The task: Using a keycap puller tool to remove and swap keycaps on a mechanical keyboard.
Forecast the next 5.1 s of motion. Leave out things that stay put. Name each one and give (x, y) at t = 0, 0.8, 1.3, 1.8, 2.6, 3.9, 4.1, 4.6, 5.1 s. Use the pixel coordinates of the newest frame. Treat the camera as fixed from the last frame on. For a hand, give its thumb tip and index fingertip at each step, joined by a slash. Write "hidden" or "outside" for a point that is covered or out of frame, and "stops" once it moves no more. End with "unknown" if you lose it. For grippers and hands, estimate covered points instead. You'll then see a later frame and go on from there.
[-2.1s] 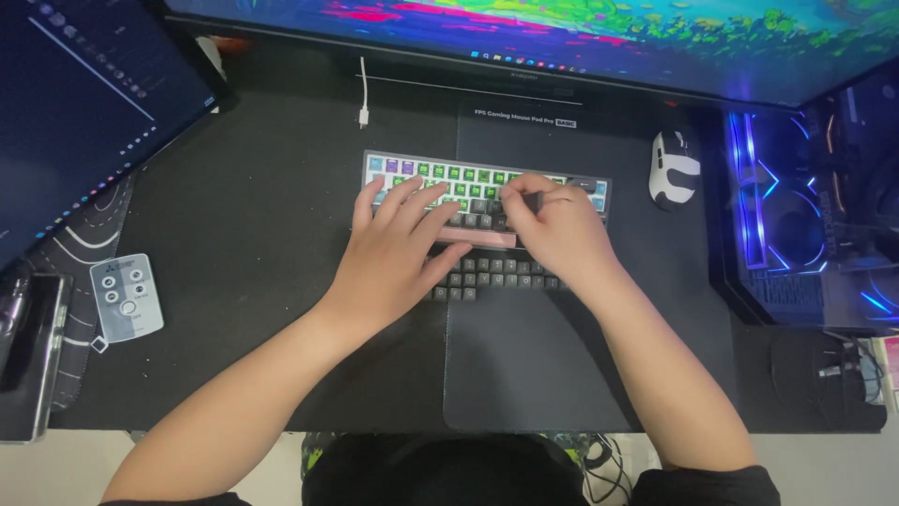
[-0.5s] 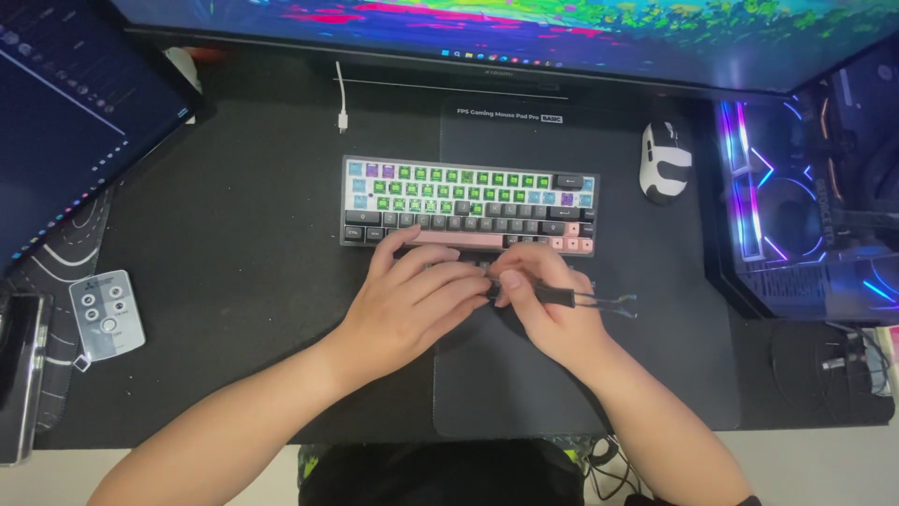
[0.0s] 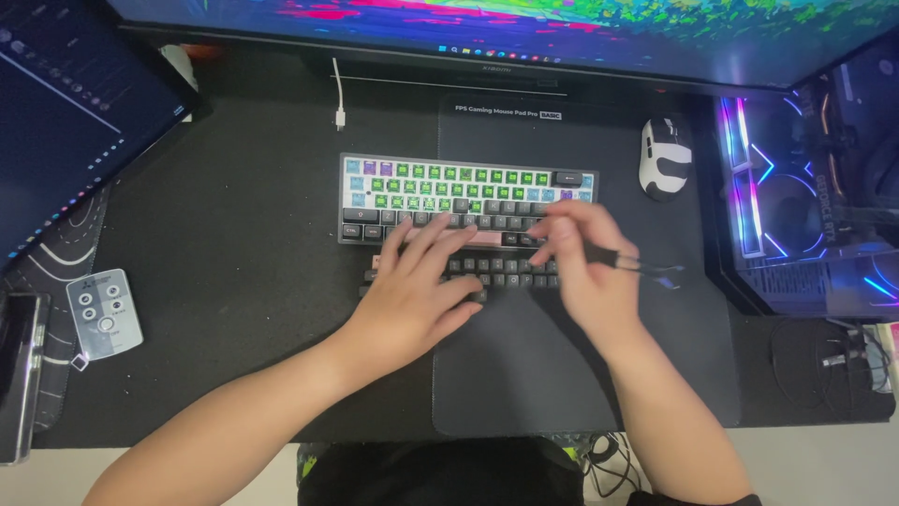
black wire keycap puller: (601, 256) (590, 234) (518, 221) (475, 186) (551, 280) (584, 267) (592, 255) (547, 222) (511, 186)
dark grey keycap: (461, 205) (461, 205) (461, 205) (469, 234) (482, 283) hidden hidden (485, 296) (485, 296)
left hand: (479, 306)/(472, 287) (445, 250)/(443, 201) (437, 247)/(439, 190) (431, 243)/(431, 190) (477, 295)/(484, 269) (484, 311)/(486, 288) (488, 311)/(491, 294) (463, 271)/(465, 244) (462, 272)/(464, 246)
right hand: (563, 219)/(548, 210) (589, 216)/(543, 227) (482, 205)/(476, 197) (449, 192)/(458, 206) (509, 252)/(484, 276) (546, 235)/(530, 221) (550, 222)/(541, 231) (519, 206)/(510, 205) (485, 187)/(502, 213)

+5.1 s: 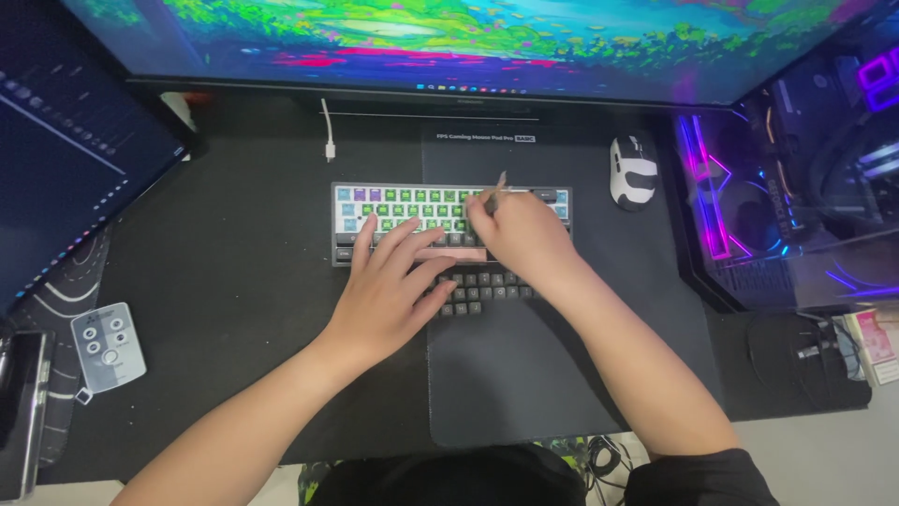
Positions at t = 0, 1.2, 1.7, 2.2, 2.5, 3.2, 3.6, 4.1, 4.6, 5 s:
black wire keycap puller: (493, 202) (592, 236) (582, 238) (576, 240) stops
left hand: (452, 284)/(452, 260) (475, 253)/(465, 250) (520, 352)/(507, 348) (506, 341)/(494, 333) (513, 359)/(525, 357) (494, 337)/(502, 314) (468, 341)/(467, 312) (501, 351)/(487, 344) (502, 350)/(497, 333) (489, 321)/(495, 306)
right hand: (469, 205)/(486, 228) (556, 210)/(532, 229) (546, 210)/(538, 233) (540, 213)/(535, 230) stops

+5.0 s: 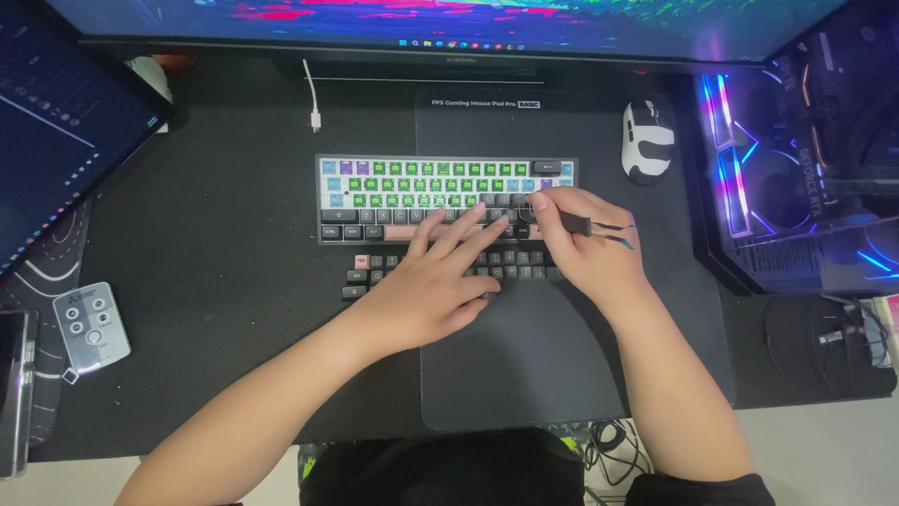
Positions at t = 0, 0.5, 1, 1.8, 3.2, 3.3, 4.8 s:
black wire keycap puller: (573, 224) (573, 221) (579, 206) (542, 188) (587, 197) (586, 197) (590, 206)
left hand: (484, 306)/(491, 289) (486, 301)/(506, 264) (487, 297)/(505, 254) (481, 245)/(461, 192) (502, 219)/(506, 198) (498, 217)/(500, 202) (507, 301)/(500, 280)
right hand: (538, 193)/(530, 206) (538, 189)/(531, 203) (530, 195)/(530, 194) (507, 173)/(504, 194) (551, 173)/(533, 201) (545, 175)/(528, 203) (551, 177)/(543, 192)

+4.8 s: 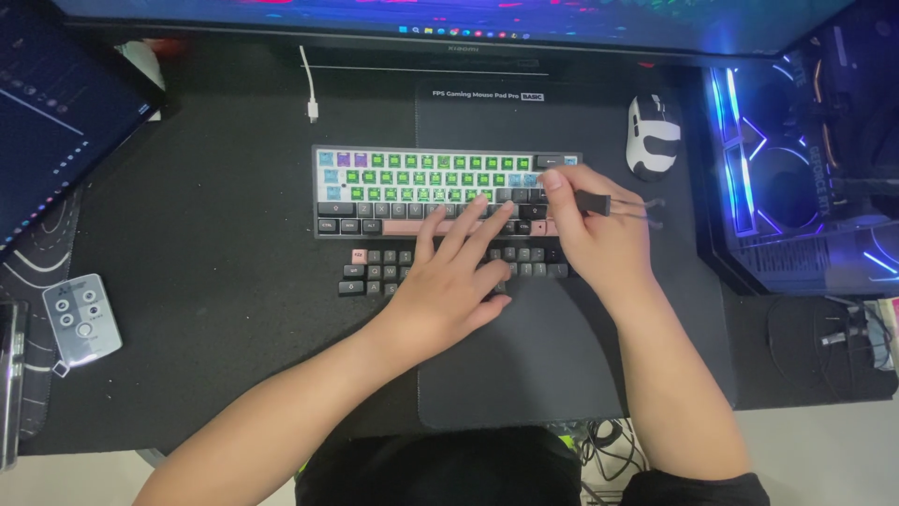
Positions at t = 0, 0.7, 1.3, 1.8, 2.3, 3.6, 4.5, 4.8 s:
black wire keycap puller: (591, 202) (579, 193) (518, 185) (564, 196) (567, 225) (588, 186) (557, 180) (572, 187)
dark grey keycap: (503, 195) hidden hidden (498, 217) (505, 237) hidden (513, 284) (513, 284)
dark grey keycap: (520, 195) (520, 195) (520, 195) (520, 195) (520, 195) (520, 195) (517, 197) (512, 214)
left hand: (505, 298)/(498, 277) (513, 298)/(508, 246) (493, 239)/(483, 200) (506, 236)/(506, 200) (508, 250)/(507, 226) (524, 299)/(522, 264) (496, 245)/(495, 216) (499, 246)/(497, 210)
right hand: (552, 172)/(543, 188) (574, 161)/(529, 182) (491, 173)/(507, 184) (528, 171)/(513, 211) (525, 200)/(508, 195) (571, 161)/(542, 182) (524, 167)/(517, 201) (543, 173)/(520, 208)

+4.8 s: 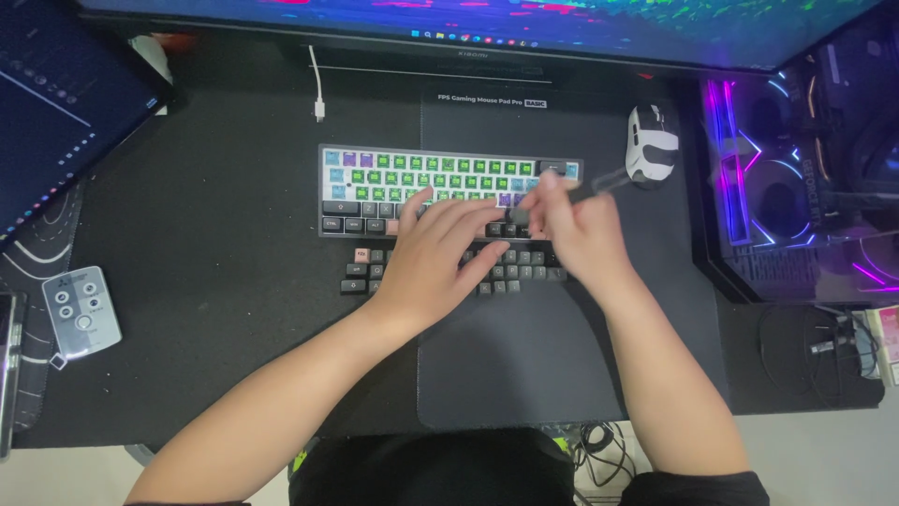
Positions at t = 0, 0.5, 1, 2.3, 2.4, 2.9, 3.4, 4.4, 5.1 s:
black wire keycap puller: (576, 193) (565, 232) (584, 215) (797, 252) (759, 247) (689, 237) (651, 206) (636, 189) (635, 172)
dark grey keycap: (517, 216) (506, 237) (511, 236) hidden hidden hidden hidden (530, 285) (530, 285)
left hand: (503, 248)/(502, 212) (502, 251)/(506, 226) (513, 245)/(509, 225) (635, 307)/(639, 304) (633, 343)/(611, 333) (568, 311)/(543, 274) (553, 300)/(565, 237) (517, 235)/(507, 185) (524, 241)/(527, 198)
right hand: (548, 178)/(524, 212) (525, 214)/(514, 197) (547, 193)/(525, 196) (787, 213)/(719, 201) (732, 209)/(683, 202) (662, 193)/(633, 214) (616, 174)/(600, 195) (607, 168)/(602, 190) (606, 162)/(581, 197)

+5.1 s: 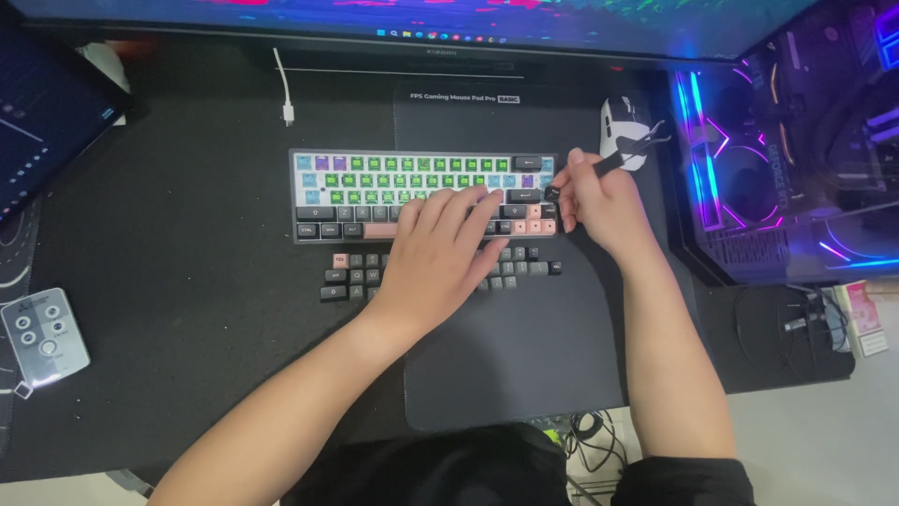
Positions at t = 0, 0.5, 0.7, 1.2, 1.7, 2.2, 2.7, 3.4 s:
black wire keycap puller: (607, 164) (591, 230) (592, 235) (580, 233) (622, 192) (636, 189) (634, 186) (590, 206)
black keycap: (552, 194) (517, 236) (519, 237) (514, 233) hidden hidden hidden (522, 286)
left hand: (501, 239)/(500, 196) (516, 253)/(514, 221) (517, 250)/(523, 223) (516, 245)/(512, 220) (533, 278)/(529, 260) (533, 290)/(528, 273) (529, 289)/(535, 262) (286, 192)/(294, 173)
right hand: (578, 156)/(555, 191) (544, 210)/(522, 226) (549, 215)/(527, 220) (533, 213)/(522, 203) (582, 166)/(564, 162) (598, 158)/(581, 158) (603, 156)/(577, 157) (554, 179)/(543, 186)

